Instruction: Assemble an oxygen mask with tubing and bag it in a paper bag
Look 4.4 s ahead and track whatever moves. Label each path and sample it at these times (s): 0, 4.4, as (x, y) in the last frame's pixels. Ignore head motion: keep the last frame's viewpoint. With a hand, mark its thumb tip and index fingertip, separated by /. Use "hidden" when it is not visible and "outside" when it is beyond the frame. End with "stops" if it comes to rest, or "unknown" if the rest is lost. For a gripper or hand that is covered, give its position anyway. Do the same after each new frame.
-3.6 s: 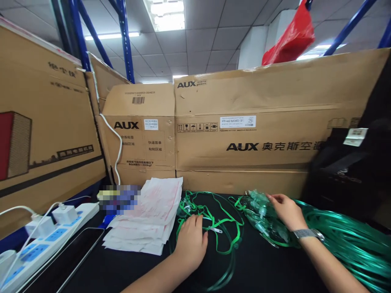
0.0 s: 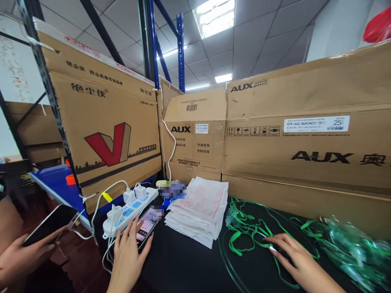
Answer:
right hand: (270, 249)/(263, 241) (274, 244)/(276, 268)

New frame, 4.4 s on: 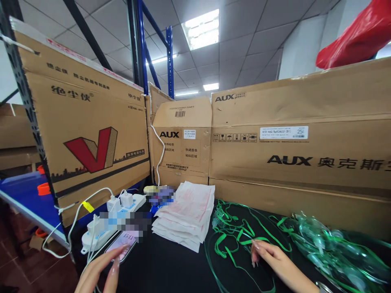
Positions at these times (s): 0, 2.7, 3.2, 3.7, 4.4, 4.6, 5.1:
clear green oxygen mask: (221, 218) (221, 218) (221, 218) (221, 218) (227, 218) (229, 219) (229, 220)

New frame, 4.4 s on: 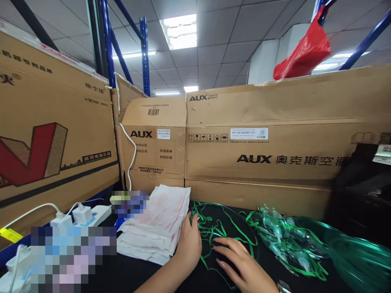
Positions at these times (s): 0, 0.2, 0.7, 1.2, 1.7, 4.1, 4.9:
clear green oxygen mask: (200, 220) (202, 221) (202, 222) (205, 220) (211, 227) hidden (223, 238)
green elastic strap: (209, 241) (209, 241) (209, 241) (209, 241) (213, 250) hidden (218, 260)
left hand: (195, 231)/(197, 214) (200, 234)/(197, 212) (201, 235)/(195, 212) (206, 233)/(201, 209) (212, 242)/(209, 213) (212, 227)/(212, 226) (226, 240)/(220, 226)
right hand: (221, 260)/(213, 249) (220, 261)/(212, 251) (222, 256)/(214, 247) (226, 249)/(220, 225) (223, 254)/(216, 239) unknown

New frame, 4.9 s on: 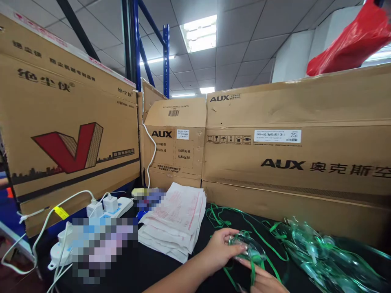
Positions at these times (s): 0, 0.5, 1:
clear green oxygen mask: (246, 247) (230, 231) (235, 239)
green elastic strap: (252, 265) (236, 266) (237, 270)
left hand: (249, 249)/(240, 233) (233, 229)/(229, 221) (236, 231)/(232, 227)

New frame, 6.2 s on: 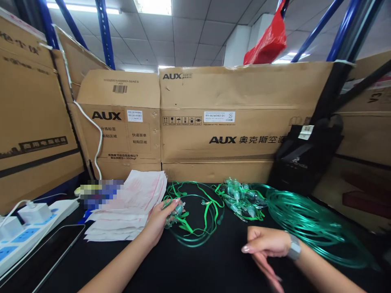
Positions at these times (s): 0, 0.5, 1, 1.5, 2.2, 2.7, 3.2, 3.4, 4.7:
clear green oxygen mask: (175, 212) (177, 212) (175, 211) (175, 210) (182, 219) (181, 223) (169, 211) (181, 216) (188, 211)
green elastic strap: (189, 227) (189, 228) (187, 226) (186, 222) (189, 228) (179, 236) (189, 220) (191, 232) (186, 231)
left hand: (180, 201)/(181, 200) (180, 201)/(182, 201) (179, 199)/(181, 199) (180, 199)/(181, 199) (192, 208)/(188, 202) (187, 200)/(191, 213) (163, 188)/(176, 194) (178, 198)/(186, 199) (182, 202)/(181, 210)
right hand: (240, 244)/(267, 272) (241, 211)/(228, 211) (259, 292)/(244, 274) (192, 214)/(188, 213) (189, 229)/(189, 230) (188, 237)/(183, 242) (205, 201)/(201, 205) (201, 208)/(197, 197) (196, 217)/(193, 218)

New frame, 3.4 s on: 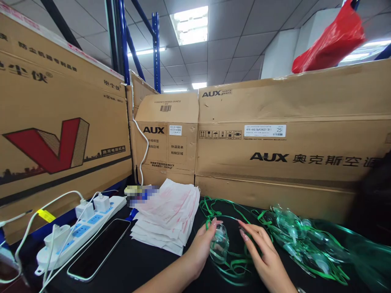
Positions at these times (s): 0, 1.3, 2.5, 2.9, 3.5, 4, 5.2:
clear green oxygen mask: (219, 242) (227, 237) (228, 245) (232, 244) (255, 229) (243, 240) (323, 218)
green elastic strap: (232, 265) (225, 262) (228, 266) (232, 268) (238, 259) stops
left hand: (217, 220)/(224, 222) (220, 224)/(219, 234) (229, 236)/(224, 248) (228, 234)/(222, 250) (225, 230)/(223, 245) (227, 234)/(225, 235) (226, 253)/(228, 244)
right hand: (244, 238)/(237, 223) (238, 248)/(233, 248) (233, 250)/(223, 247) (238, 243)/(231, 245) (263, 221)/(256, 228) (248, 229)/(241, 237) (340, 212)/(336, 216)

